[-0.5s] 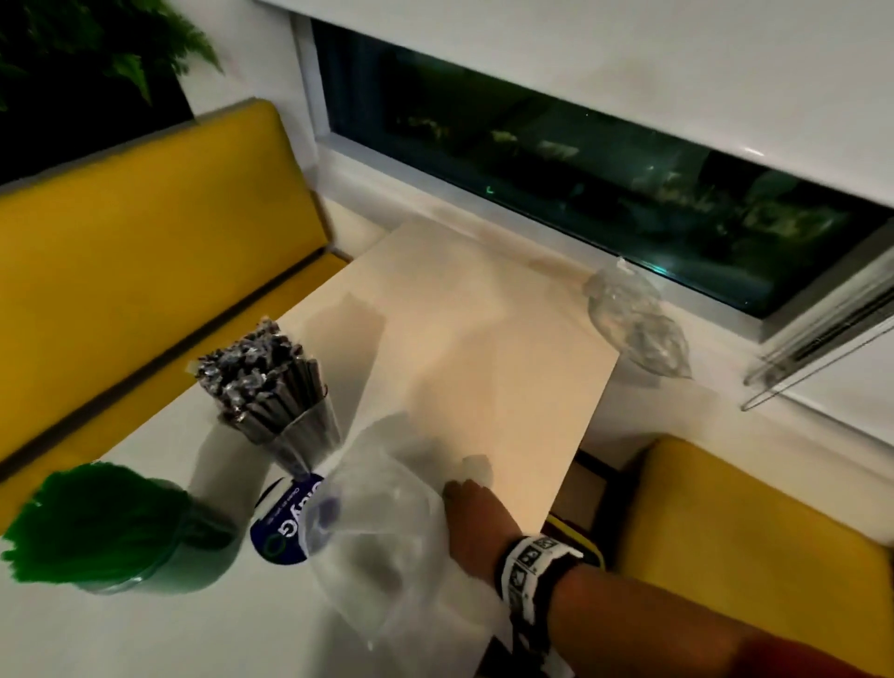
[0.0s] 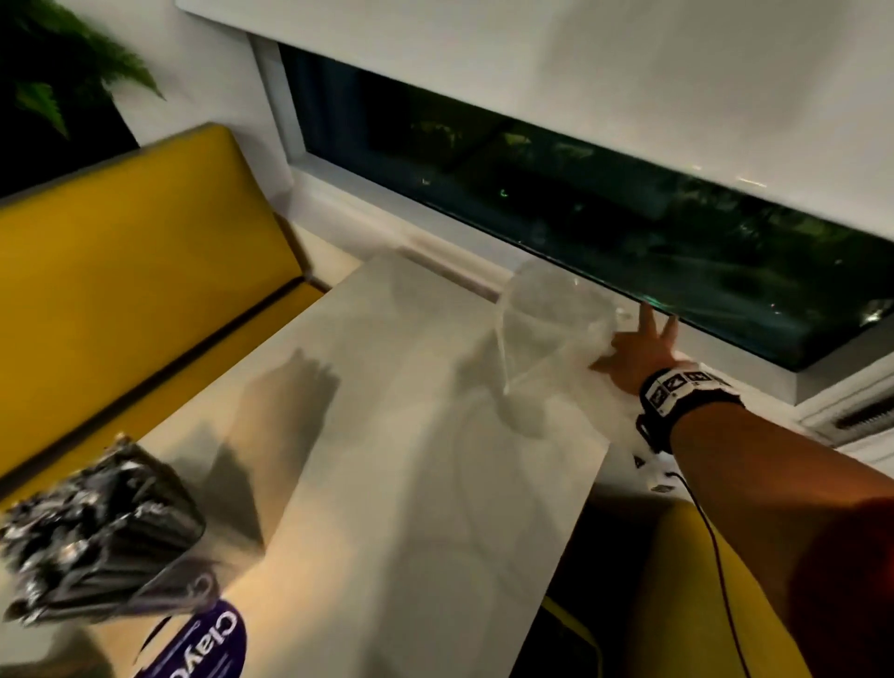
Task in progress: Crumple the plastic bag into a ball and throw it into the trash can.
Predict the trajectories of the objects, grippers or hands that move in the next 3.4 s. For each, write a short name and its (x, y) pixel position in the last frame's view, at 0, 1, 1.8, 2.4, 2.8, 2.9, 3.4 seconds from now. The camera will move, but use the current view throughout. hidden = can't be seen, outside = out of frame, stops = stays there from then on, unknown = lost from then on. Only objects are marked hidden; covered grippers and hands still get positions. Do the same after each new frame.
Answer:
translucent white plastic bag: hidden hidden (346, 650) (368, 517) hidden hidden hidden

